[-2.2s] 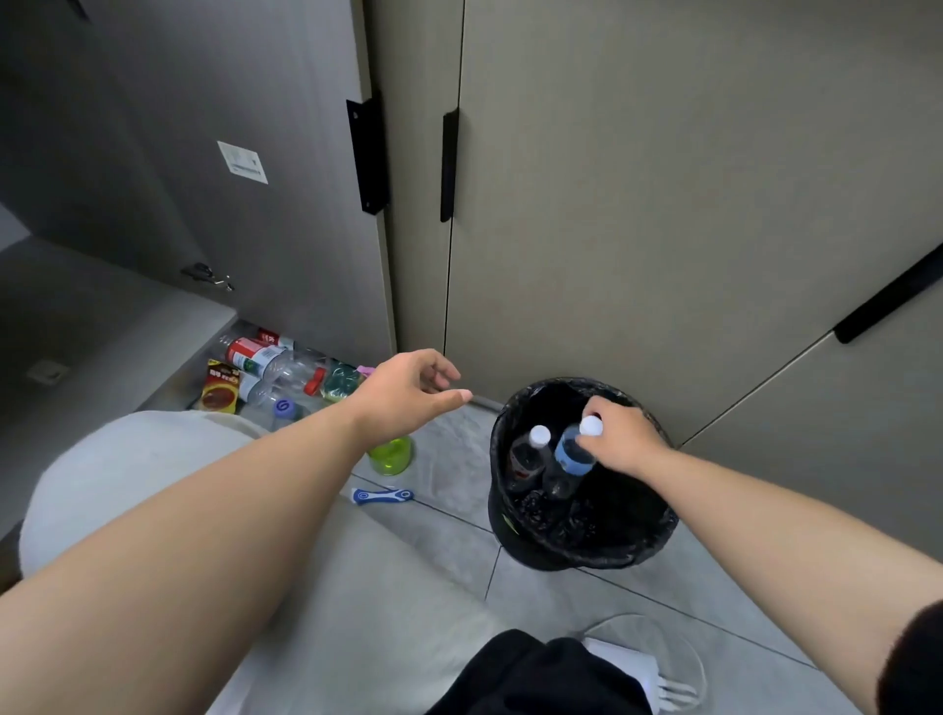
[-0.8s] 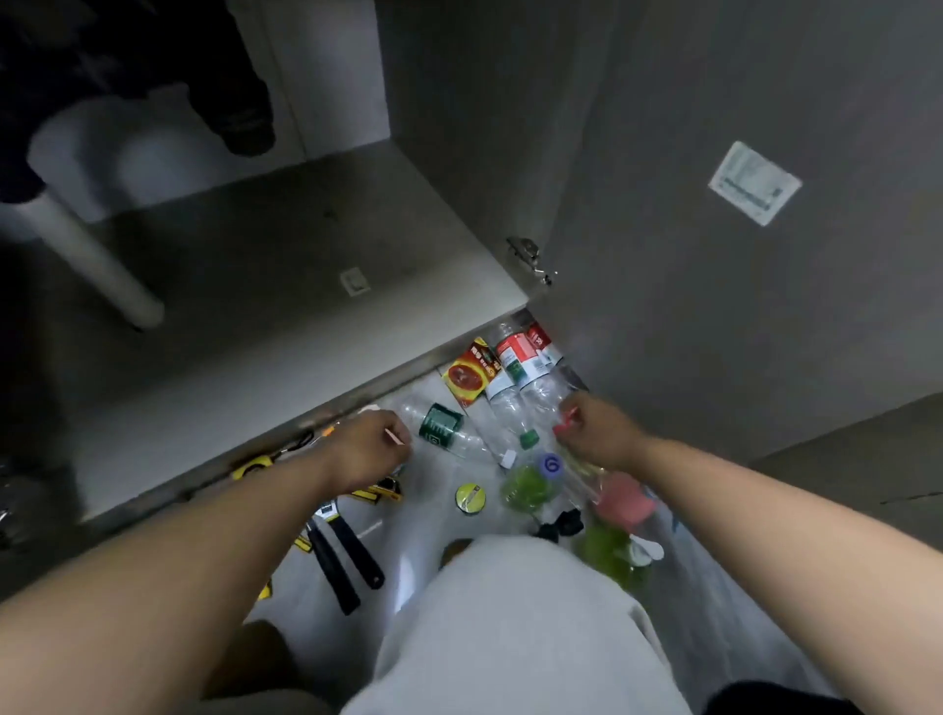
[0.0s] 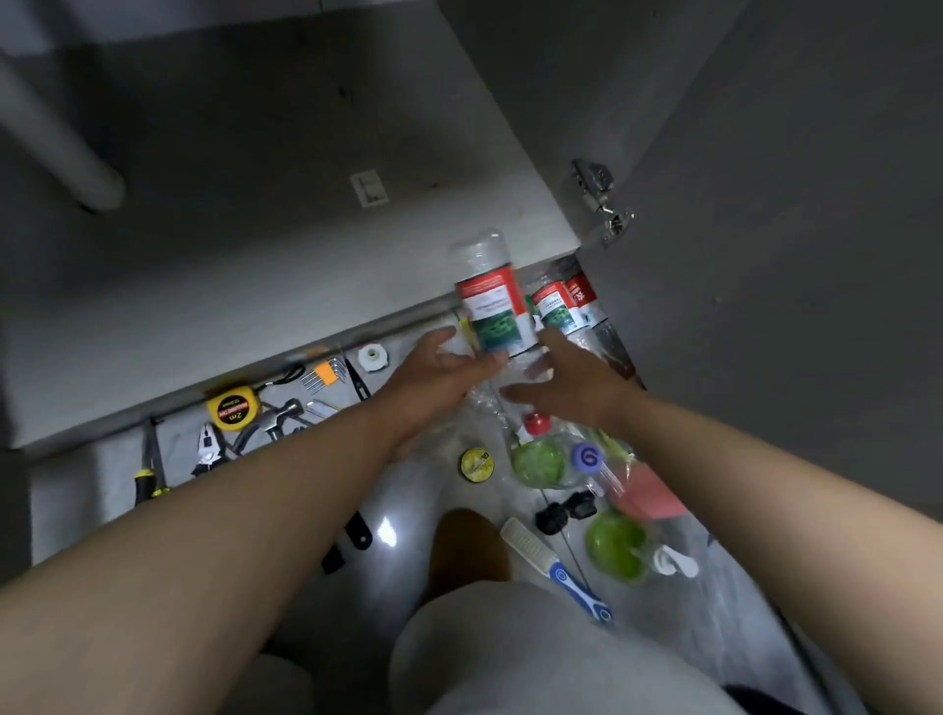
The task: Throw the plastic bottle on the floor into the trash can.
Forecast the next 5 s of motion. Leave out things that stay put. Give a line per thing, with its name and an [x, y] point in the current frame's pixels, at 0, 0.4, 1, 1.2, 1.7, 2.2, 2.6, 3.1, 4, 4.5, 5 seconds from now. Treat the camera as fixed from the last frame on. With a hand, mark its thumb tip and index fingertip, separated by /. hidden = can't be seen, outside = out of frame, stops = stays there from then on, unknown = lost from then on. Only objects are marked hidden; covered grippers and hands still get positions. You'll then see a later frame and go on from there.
red-capped water bottle with red and green label: [500, 324] [345, 326] [379, 274] [539, 239] outside outside outside outside outside outside outside
clear bottle with dark green label: [452, 383] [442, 375] [483, 333] [618, 337] outside outside outside outside stops
left hand: [511, 355]/[471, 334] [381, 324]/[351, 309] [430, 318]/[367, 269] [580, 285]/[517, 243] outside outside outside outside outside outside outside
right hand: [502, 390]/[520, 338] [469, 415]/[481, 367] [494, 328]/[530, 314] [616, 317]/[674, 358] outside outside outside outside outside outside outside

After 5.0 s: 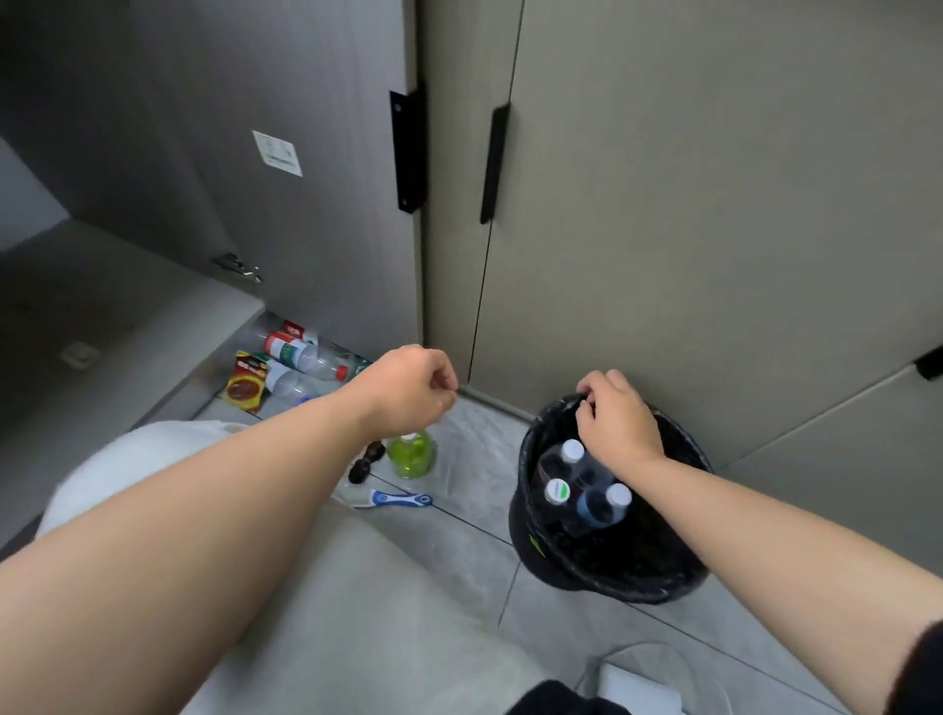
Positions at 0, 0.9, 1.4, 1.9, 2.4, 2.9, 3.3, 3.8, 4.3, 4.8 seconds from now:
green-capped bottle with green and white label: [287, 383] [287, 383] [257, 380] [204, 400] [193, 419] [144, 349] [262, 297] [510, 372] [525, 382] [538, 383]
red-capped water bottle with red and green label: [299, 354] [299, 354] [299, 354] [299, 354] [291, 365] [250, 345] [341, 319] [625, 463] [585, 532] [582, 542]
left hand: [449, 392]/[454, 392] [178, 445]/[192, 442] [205, 421]/[212, 417] [218, 393]/[225, 399] [207, 418]/[209, 419] [160, 342]/[164, 351] [278, 295]/[281, 310] [518, 409]/[488, 377] [502, 405]/[489, 377] [522, 389]/[496, 355]
right hand: [590, 404]/[585, 394] [298, 390]/[311, 385] [262, 403]/[280, 395] [244, 388]/[269, 387] [293, 389]/[319, 365] [253, 338]/[275, 342] [349, 312]/[379, 311] [645, 414]/[660, 394] [592, 519]/[587, 506] [628, 463]/[614, 474]

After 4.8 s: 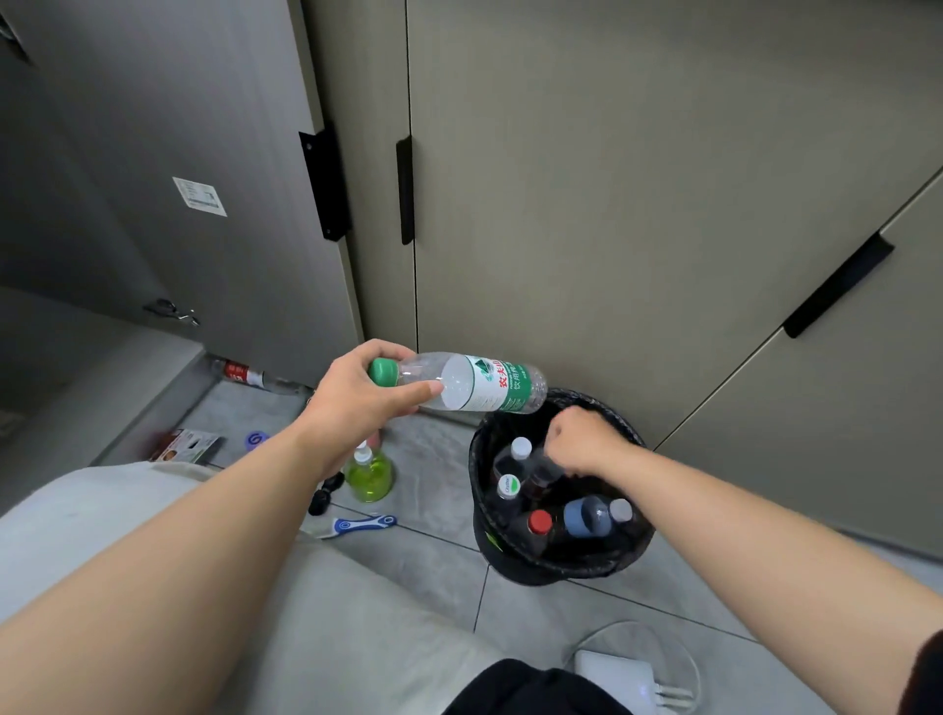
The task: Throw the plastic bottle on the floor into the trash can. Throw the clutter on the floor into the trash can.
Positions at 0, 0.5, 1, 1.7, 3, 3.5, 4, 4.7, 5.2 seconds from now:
green-capped bottle with green and white label: [464, 382] [465, 392] [572, 452] [566, 533] hidden hidden hidden hidden hidden
clear bottle with red and white label: [253, 377] [253, 377] [253, 377] [253, 377] [253, 377] [253, 377] [244, 372] [241, 407] [191, 387]
red and yellow card package with white back: [186, 447] [186, 447] [186, 447] [186, 447] [165, 448] [132, 477] [132, 517] [137, 514] [79, 468]
left hand: [448, 388]/[424, 361] [447, 396]/[423, 368] [445, 385]/[444, 378] [426, 403]/[431, 401] [94, 510]/[105, 509] [111, 484]/[126, 494] [128, 503]/[132, 502] [137, 499]/[138, 495] [87, 458]/[94, 453]
right hand: [565, 449]/[556, 461] [402, 379]/[408, 343] [555, 403]/[559, 394] [574, 543]/[575, 523] [171, 450]/[183, 430] [156, 477]/[158, 482] [232, 414]/[237, 373] [245, 430]/[259, 394] [183, 391]/[223, 364]

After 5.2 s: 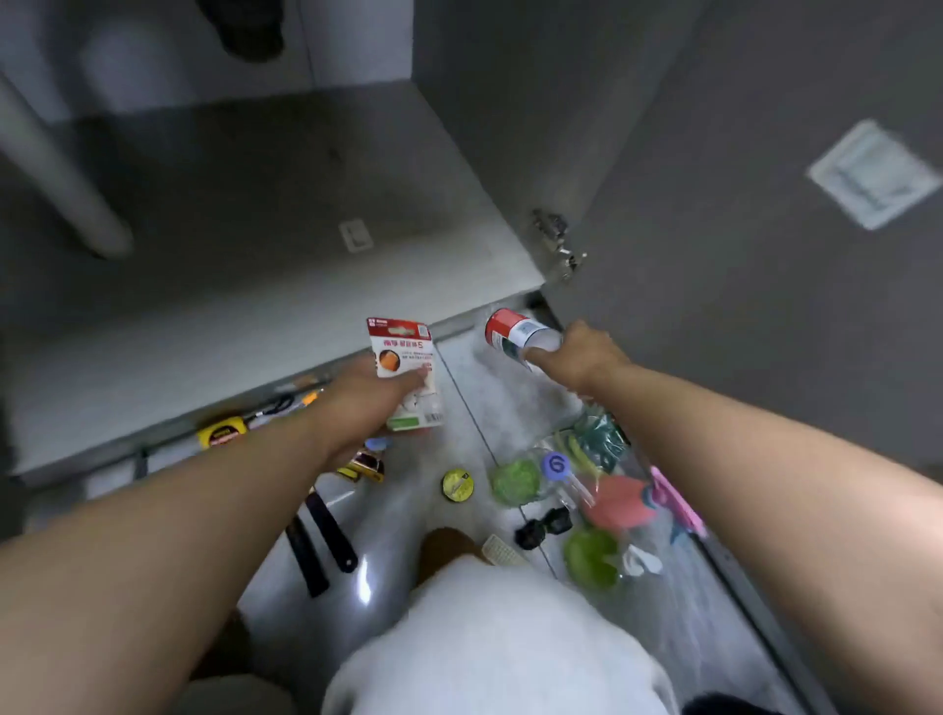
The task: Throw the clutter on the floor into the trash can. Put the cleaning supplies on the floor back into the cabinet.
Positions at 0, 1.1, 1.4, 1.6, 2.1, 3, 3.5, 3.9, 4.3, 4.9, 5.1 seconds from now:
clear bottle with red and white label: [522, 336] outside outside outside outside outside outside hidden hidden hidden hidden
red and yellow card package with white back: [405, 372] outside outside outside outside outside outside outside hidden hidden hidden
pink spray bottle: [620, 501] [620, 501] [620, 501] [620, 501] [620, 501] [620, 501] [620, 501] [620, 501] [644, 479] [498, 378] [474, 381]
left hand: [424, 375]/[430, 371] outside outside outside outside outside [881, 644]/[864, 634] [530, 454]/[538, 449] [523, 450]/[539, 435] [522, 390]/[516, 337] [501, 391]/[491, 342]
right hand: [525, 349]/[569, 338] outside outside outside outside outside outside [690, 529]/[704, 521] [704, 443]/[725, 464] [630, 568]/[634, 526] [651, 570]/[635, 563]

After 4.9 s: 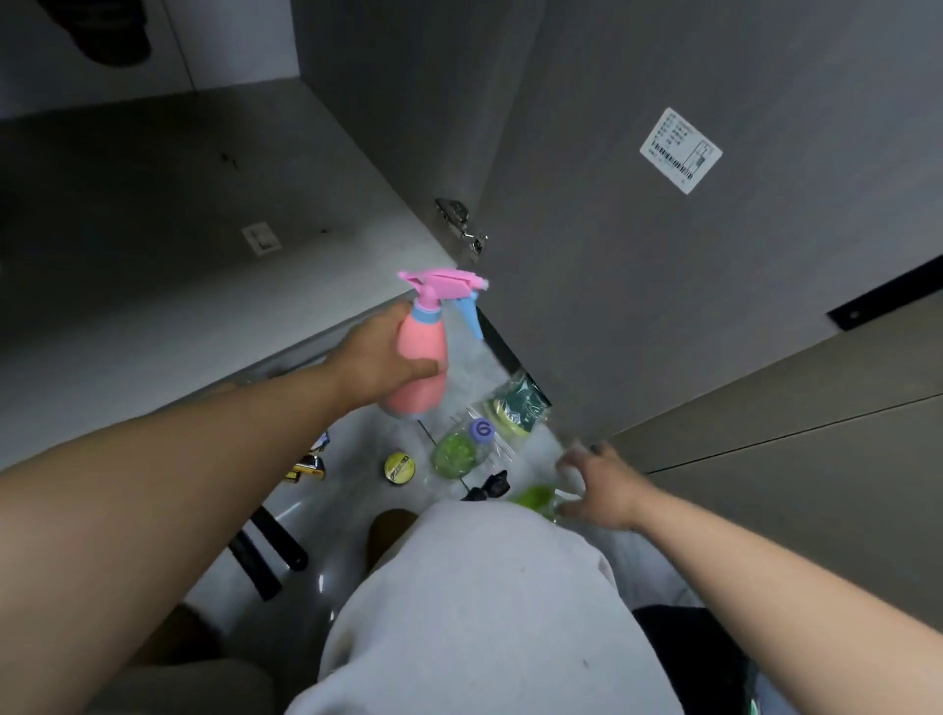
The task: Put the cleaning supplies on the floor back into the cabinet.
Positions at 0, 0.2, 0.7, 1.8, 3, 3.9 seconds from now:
pink spray bottle: [420, 358] [398, 364] [364, 366] [395, 354] [477, 351] [477, 351]
green soap bottle with white pump: [539, 501] [540, 504] [486, 360] [441, 318] stops
green liquid bottle with purple cap: [461, 448] [461, 448] [461, 448] [461, 448] [461, 448] [413, 331]
left hand: [439, 363]/[429, 316] [421, 367]/[407, 324] [383, 360]/[358, 331] [408, 346]/[380, 313] [365, 366]/[367, 359] [330, 372]/[334, 370]
right hand: [557, 508]/[558, 472] [575, 507]/[563, 504] [507, 312]/[519, 322] [421, 328]/[405, 296] [487, 314]/[508, 299] [421, 307]/[417, 301]

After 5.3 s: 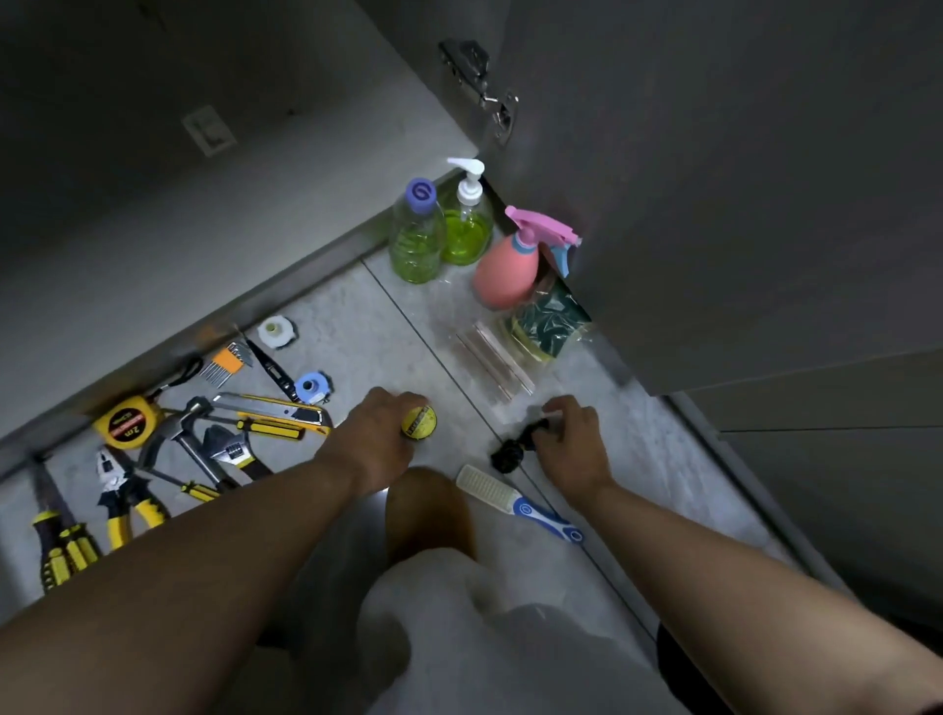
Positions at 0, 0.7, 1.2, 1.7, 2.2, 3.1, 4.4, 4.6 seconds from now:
small black bundled roll: [520, 445] [447, 358] [416, 292] stops
small round yellow tin: [418, 422] [404, 399] [379, 361] [433, 313] stops
blue and white scrub brush: [517, 504] [517, 504] [517, 504] [517, 504] [499, 497] [366, 307] [350, 309] [350, 309]
small blue tape spool: [311, 386] [311, 386] [311, 386] [311, 386] [308, 387] [301, 388] [341, 350] [347, 343]
left hand: [407, 441]/[427, 408] [412, 407]/[400, 378] [398, 376]/[388, 348] [380, 391]/[380, 371] [327, 415]/[335, 358] [296, 420]/[307, 367] [234, 388]/[259, 359] [28, 453]/[72, 412]
right hand: [538, 423]/[545, 406] [443, 359]/[450, 370] [382, 351]/[389, 355] [414, 350]/[431, 341] [512, 520]/[523, 476] [401, 338]/[400, 311] [338, 384]/[326, 334] [298, 449]/[276, 430]

